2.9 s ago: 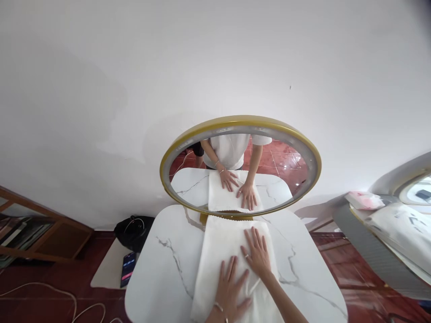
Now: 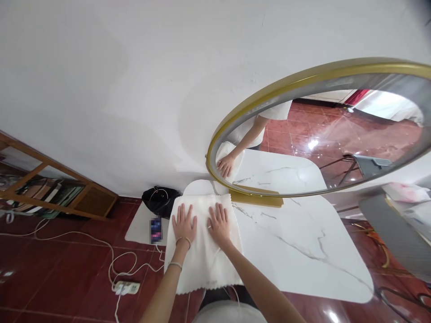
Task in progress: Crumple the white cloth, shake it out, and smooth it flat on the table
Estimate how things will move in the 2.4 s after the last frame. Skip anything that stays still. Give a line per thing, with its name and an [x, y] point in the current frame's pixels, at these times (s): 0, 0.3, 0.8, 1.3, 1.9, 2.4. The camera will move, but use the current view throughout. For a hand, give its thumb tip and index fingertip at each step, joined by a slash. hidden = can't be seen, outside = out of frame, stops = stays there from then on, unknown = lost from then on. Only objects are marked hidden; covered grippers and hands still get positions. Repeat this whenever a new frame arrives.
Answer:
white cloth: [203, 239] [209, 270] [205, 263] [353, 182] [335, 138] [311, 146]
left hand: [194, 216]/[191, 205] [194, 246]/[191, 233] [174, 236]/[172, 237] [299, 117]/[308, 109] [361, 88]/[394, 55] [268, 85]/[268, 76]
right hand: [210, 219]/[210, 208] [216, 249]/[209, 239] [219, 246]/[215, 242] [386, 228]/[385, 219] [364, 126]/[424, 99] [281, 99]/[284, 72]

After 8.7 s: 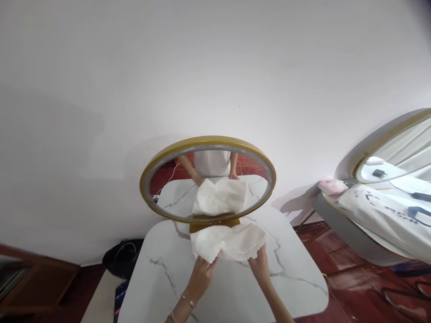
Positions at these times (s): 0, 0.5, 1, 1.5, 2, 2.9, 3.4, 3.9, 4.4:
white cloth: [228, 242] [224, 262] [220, 272] [218, 281] [216, 282] [243, 281] [294, 223] [328, 291] [279, 266]
left hand: [208, 263]/[222, 257] [194, 275]/[198, 270] [178, 280]/[179, 281] [177, 294]/[177, 297] [172, 303]/[175, 306] [182, 280]/[181, 284] [240, 235]/[238, 234] [254, 265]/[259, 275] [242, 232]/[242, 226]
right hand: [248, 252]/[256, 232] [260, 273]/[251, 261] [253, 262]/[258, 262] [251, 270]/[255, 283] [247, 272]/[250, 271] [294, 250]/[300, 247] [366, 219]/[374, 220] [364, 245]/[357, 231] [286, 214]/[286, 210]

